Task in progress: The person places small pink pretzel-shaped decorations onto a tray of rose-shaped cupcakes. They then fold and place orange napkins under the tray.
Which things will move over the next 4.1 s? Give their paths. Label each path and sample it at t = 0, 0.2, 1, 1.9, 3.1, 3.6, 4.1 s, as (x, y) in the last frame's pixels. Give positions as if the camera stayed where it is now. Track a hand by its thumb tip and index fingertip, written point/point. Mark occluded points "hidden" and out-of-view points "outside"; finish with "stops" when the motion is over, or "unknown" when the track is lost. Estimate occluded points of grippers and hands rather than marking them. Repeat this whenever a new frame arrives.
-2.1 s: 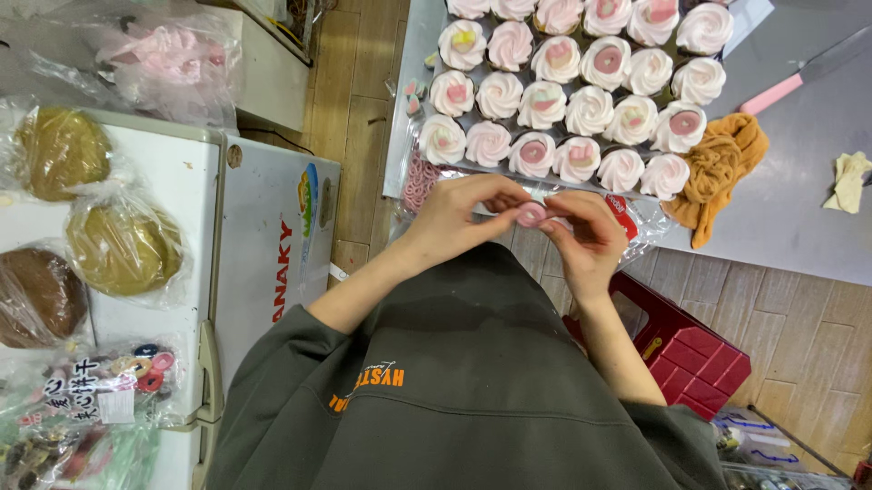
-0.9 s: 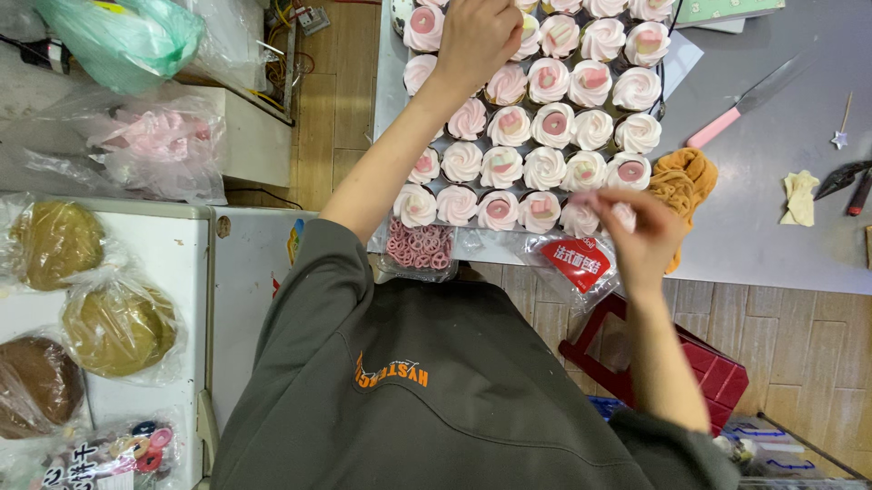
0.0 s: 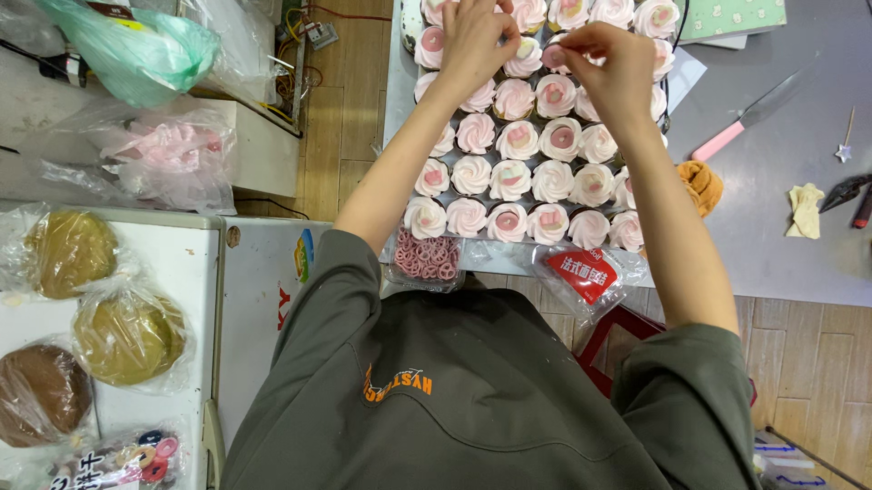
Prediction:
round pink cookie: (555, 56) (549, 43) (513, 46) (507, 44) hidden hidden hidden
small pastel marshmallow: hidden hidden (387, 104) (384, 118) (401, 132) stops
left hand: (515, 42)/(508, 41) (514, 31)/(508, 32) (379, 108)/(371, 105) (381, 118)/(377, 119) (373, 222)/(376, 215) (395, 268)/(375, 241) (454, 296)/(452, 279)
right hand: (563, 51)/(567, 38) (554, 36)/(559, 26) (520, 53)/(522, 43) (647, 128)/(654, 127) (562, 283)/(561, 278) (508, 312)/(505, 292) (468, 278)/(467, 276)

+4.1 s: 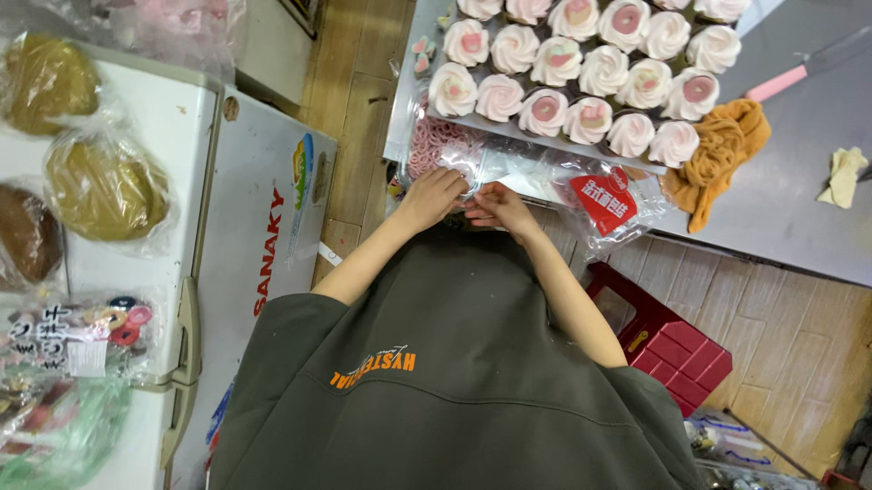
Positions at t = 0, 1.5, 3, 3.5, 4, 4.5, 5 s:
pink pretzel: hidden hidden hidden hidden (548, 111) (531, 20) (520, 37)
left hand: (461, 208)/(464, 188) (448, 170)/(441, 166) (447, 171)/(442, 168) (486, 155)/(534, 154) (482, 140)/(517, 126) (441, 139)/(472, 126) (431, 140)/(464, 129)
right hand: (477, 198)/(476, 197) (451, 178)/(466, 140) (511, 161)/(511, 160) (506, 183)/(510, 175) (554, 107)/(550, 104) (532, 16)/(544, 4) (517, 34)/(530, 21)

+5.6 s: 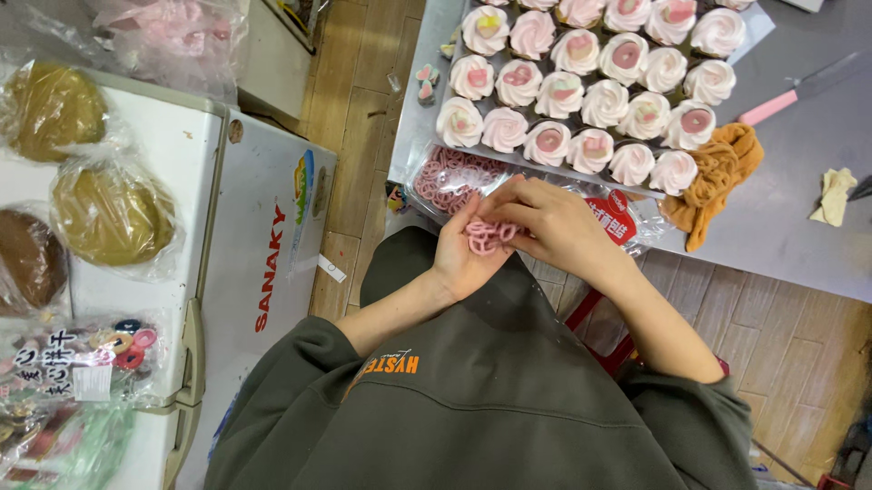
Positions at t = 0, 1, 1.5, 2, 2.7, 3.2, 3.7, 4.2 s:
pink pretzel: (505, 230) (760, 81) (737, 73) (753, 61) (717, 78) (716, 74) stops
pink pretzel: hidden hidden hidden hidden hidden hidden (523, 227) (547, 166)
left hand: (474, 191)/(519, 179) (474, 198)/(513, 189) (477, 198)/(514, 191) (476, 198)/(513, 191) (478, 198)/(516, 193) (484, 197)/(522, 188) (496, 197)/(536, 187) (489, 200)/(528, 189)
right hand: (504, 239)/(490, 214) (757, 87)/(767, 61) (752, 68)/(759, 65) (759, 70)/(786, 54) (731, 72)/(738, 54) (716, 95)/(724, 89) (533, 238)/(525, 219) (555, 171)/(556, 150)

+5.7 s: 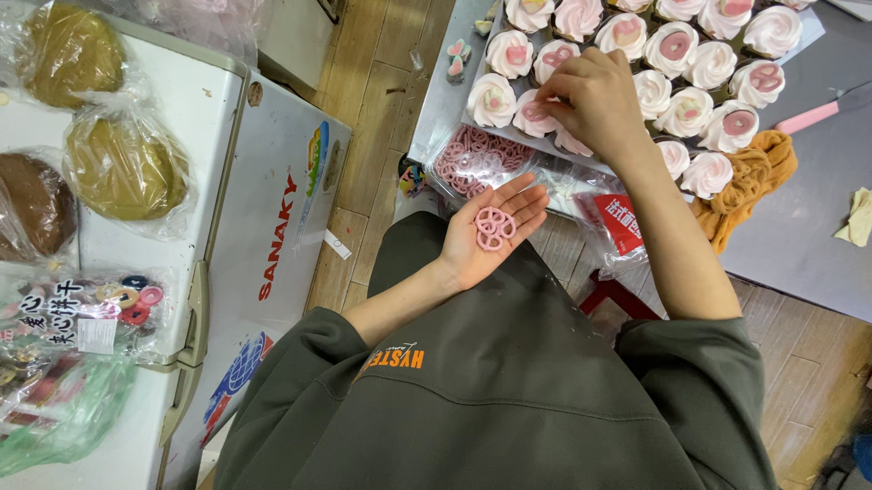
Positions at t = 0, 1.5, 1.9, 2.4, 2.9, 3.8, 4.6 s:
pink pretzel: hidden hidden hidden (536, 230) (697, 211) (712, 178) (707, 175)
pink pretzel: hidden (516, 233) (521, 231) (528, 230) (535, 229) (531, 228) (553, 205)
left hand: (492, 186)/(532, 175) (511, 183)/(563, 187) (513, 176)/(569, 181) (522, 167)/(593, 181) (517, 172)/(578, 186) (515, 174)/(576, 187) (505, 166)/(574, 178)
right hand: (541, 107)/(548, 100) (682, 169)/(703, 166) (687, 171)/(709, 169) (545, 243)/(554, 220) (712, 221)/(715, 197) (729, 174)/(749, 177) (567, 212)/(565, 198)

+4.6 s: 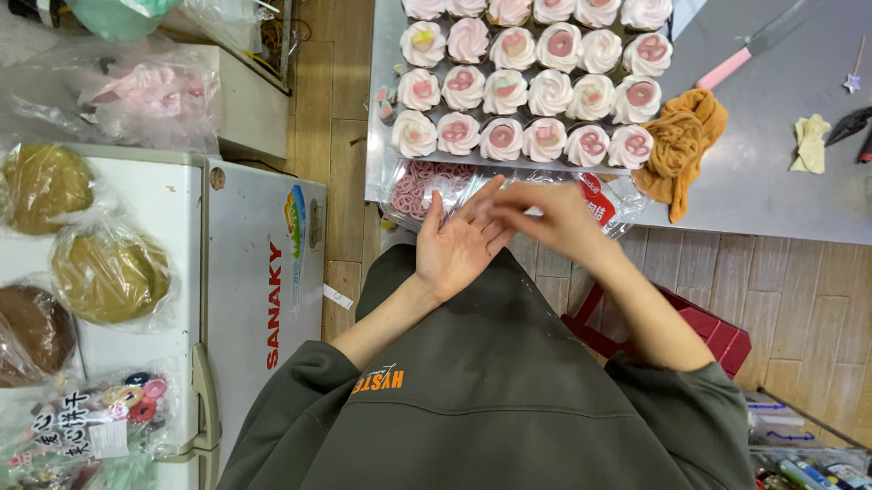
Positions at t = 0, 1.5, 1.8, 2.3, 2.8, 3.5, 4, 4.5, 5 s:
pink pretzel: (485, 211) outside outside (421, 0) outside hidden hidden hidden hidden
left hand: (434, 187)/(500, 181) (354, 192)/(407, 171) (353, 192)/(406, 170) (352, 193)/(406, 171) (330, 199)/(377, 177) (426, 245)/(416, 181) (421, 230)/(409, 173) (418, 226)/(406, 173) (422, 238)/(413, 189)
right hand: (498, 214)/(493, 202) outside (421, 1)/outside outside outside (463, 251)/(461, 239) (416, 209)/(417, 174) (435, 177)/(433, 168) (509, 222)/(504, 217)

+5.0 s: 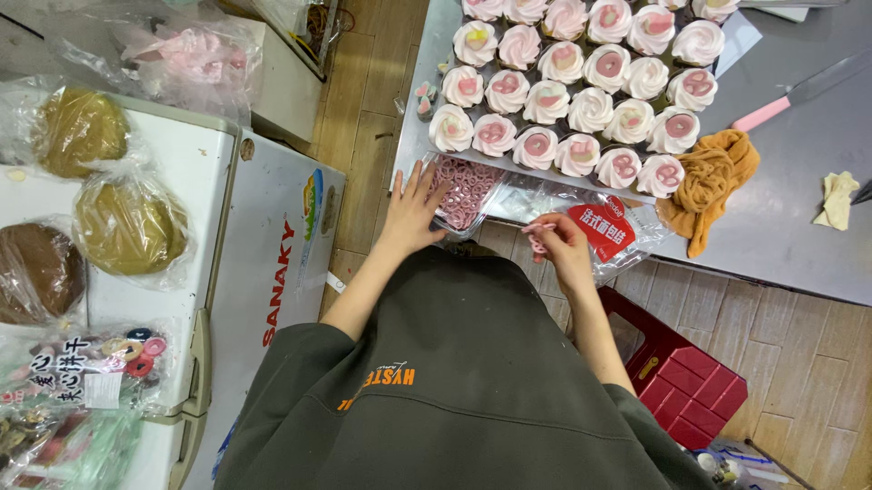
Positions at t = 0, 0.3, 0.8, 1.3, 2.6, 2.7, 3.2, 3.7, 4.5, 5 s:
pink pretzel: hidden hidden hidden (503, 221) (605, 149) (619, 128) (600, 110) stops
pink pretzel: hidden hidden hidden hidden (495, 223) (494, 223) (493, 224) (495, 219) (528, 209) (541, 172)
handful of pink pretzels: (537, 241) (515, 240) (477, 237) (484, 238) (482, 239) (482, 240) (481, 240) (481, 238) (494, 238) (483, 240)
left hand: (447, 232)/(445, 183) (466, 195)/(508, 203) (481, 199)/(512, 208) (492, 201)/(522, 211) (487, 205)/(516, 213) (487, 205)/(516, 213) (486, 206)/(515, 214) (482, 198)/(520, 204) (483, 186)/(532, 194) (472, 188)/(525, 195)
right hand: (537, 228)/(533, 222) (478, 234)/(473, 221) (488, 237)/(479, 219) (521, 219)/(521, 198) (609, 152)/(614, 137) (620, 132)/(630, 123) (606, 113)/(617, 109) (616, 117)/(632, 119) (531, 218)/(529, 201) (550, 174)/(551, 156)

